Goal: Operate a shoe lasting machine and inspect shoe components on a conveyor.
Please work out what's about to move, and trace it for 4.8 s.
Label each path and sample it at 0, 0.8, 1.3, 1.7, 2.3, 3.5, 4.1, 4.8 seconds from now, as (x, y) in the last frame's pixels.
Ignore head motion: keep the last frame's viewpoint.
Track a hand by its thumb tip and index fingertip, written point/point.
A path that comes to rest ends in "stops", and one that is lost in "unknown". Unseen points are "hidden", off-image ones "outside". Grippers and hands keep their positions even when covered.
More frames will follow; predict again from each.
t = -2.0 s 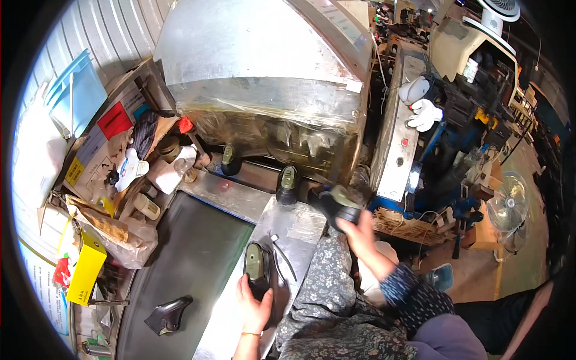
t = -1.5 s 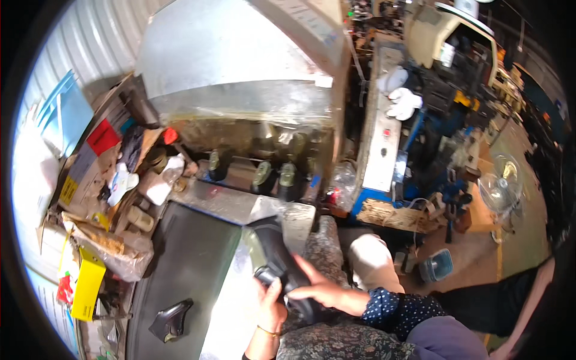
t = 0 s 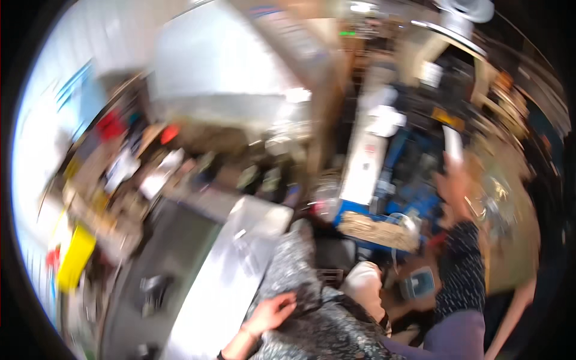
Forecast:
black leather shoe on green last: (453, 148) (460, 171) stops
black leather shoe on green last: (155, 293) (178, 276) (240, 276) (330, 262) (329, 276) (309, 284) (301, 282) (302, 282)
left hand: (294, 306)/(294, 296) (156, 261)/(162, 257) (230, 244)/(228, 234) (289, 266)/(289, 254) (303, 261)/(297, 252) (291, 258)/(293, 245) (300, 259)/(296, 241) (293, 259)/(291, 244)
right hand: (440, 175)/(450, 154) (414, 183)/(414, 178) (318, 284)/(315, 279) (315, 240)/(321, 220) (313, 248)/(314, 247) (301, 252)/(303, 248) (307, 246)/(311, 247) (298, 239)/(303, 243)

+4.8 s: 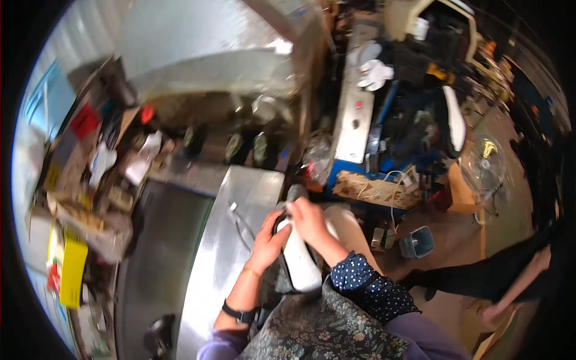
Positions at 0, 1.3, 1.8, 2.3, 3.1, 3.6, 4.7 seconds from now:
black leather shoe on green last: (453, 121) (453, 121) (453, 121) (453, 121) (453, 121) (453, 121) (440, 108)
black leather shoe on green last: (299, 255) (277, 250) (283, 245) (296, 269) (287, 255) (284, 253) (213, 263)
left hand: (284, 232)/(278, 216) (289, 230)/(289, 223) (290, 237)/(284, 221) (284, 239)/(279, 225) (266, 235)/(268, 240) (271, 262)/(264, 271) (271, 277)/(269, 264)
right hand: (285, 208)/(291, 212) (283, 227)/(278, 216) (291, 234)/(287, 217) (318, 237)/(305, 245) (290, 253)/(298, 240) (291, 250)/(295, 240) (430, 129)/(445, 109)

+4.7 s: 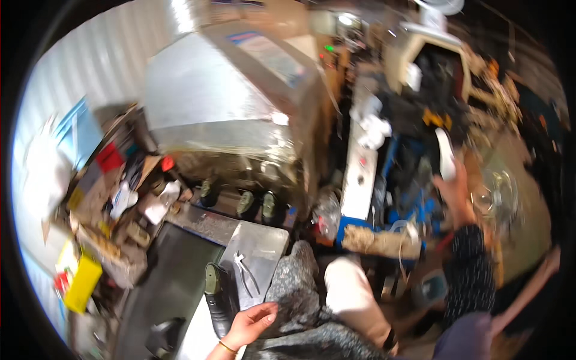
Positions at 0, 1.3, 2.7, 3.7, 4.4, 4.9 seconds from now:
black leather shoe on green last: (445, 157) (228, 200) (223, 200) stops
black leather shoe on green last: (221, 300) (221, 300) hidden (276, 266) (451, 148) (437, 152)
left hand: (271, 318)/(272, 307) (232, 205)/(224, 194) (237, 263)/(237, 252) (280, 273)/(272, 257) (289, 305)/(293, 307) (286, 301)/(290, 305)
right hand: (437, 179)/(452, 156) (334, 287)/(330, 280) (324, 288)/(321, 284) (288, 292)/(303, 256) (452, 177)/(454, 151) (424, 183)/(433, 160)

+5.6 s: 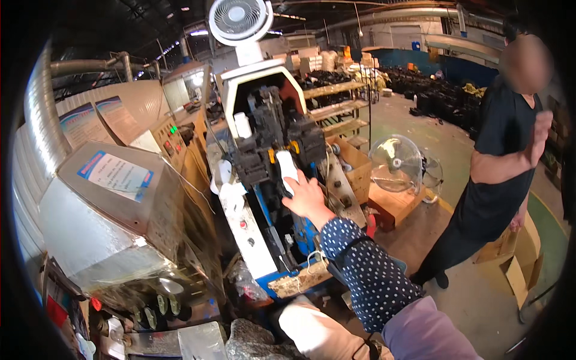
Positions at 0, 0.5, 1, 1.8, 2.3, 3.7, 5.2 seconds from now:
black leather shoe on green last: (288, 173) (275, 161) (313, 191) stops
left hand: outside outside outside outside outside (228, 350)/(228, 355) (213, 356)/outside
right hand: (286, 201)/(288, 179) (271, 185)/(274, 164) (296, 267)/(293, 260) (303, 335)/(299, 332) (204, 351)/(197, 333) (237, 344)/(242, 340) (223, 353)/(232, 351)

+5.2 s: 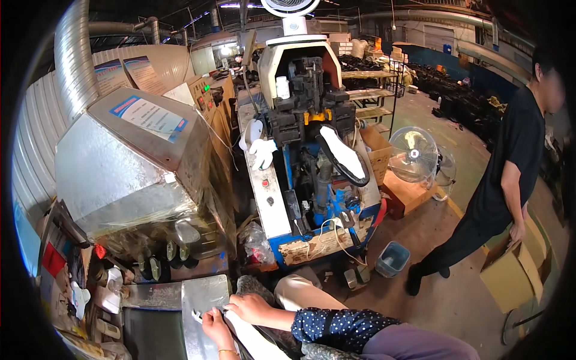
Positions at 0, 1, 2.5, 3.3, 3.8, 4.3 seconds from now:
black leather shoe on green last: (255, 339) (247, 331) (237, 342) (256, 330) (227, 326) (225, 324)
left hand: (215, 310)/(219, 315) (251, 317)/(236, 306) (230, 330)/(230, 341) outside/(235, 357) outside/(212, 357) (242, 357)/(240, 353)
right hand: (228, 306)/(238, 305) (238, 312)/(232, 307) (248, 339)/(260, 322) (254, 326)/(256, 314) (320, 186)/(322, 179) (337, 174)/(338, 149)

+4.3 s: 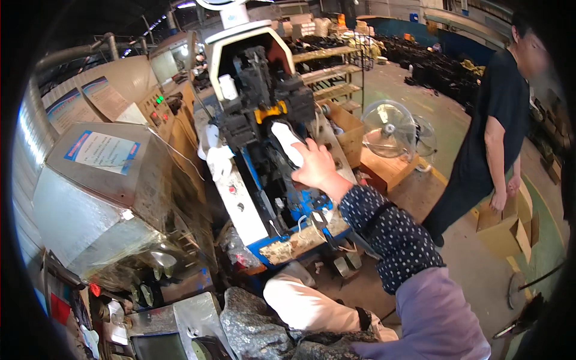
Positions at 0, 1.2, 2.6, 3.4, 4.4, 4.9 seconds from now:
black leather shoe on green last: (290, 146) (263, 345) (249, 324) (189, 275) stops
black leather shoe on green last: (211, 349) (211, 349) outside (208, 356) (290, 146) (293, 144)
left hand: outside (228, 317)/(244, 318) outside outside/(205, 359) outside/(262, 354) (284, 356)/(280, 348)
right hand: (299, 175)/(296, 146) (263, 338)/(255, 320) (274, 305)/(265, 304) (271, 349)/(263, 343) (293, 158)/(291, 130) (294, 158)/(291, 132)

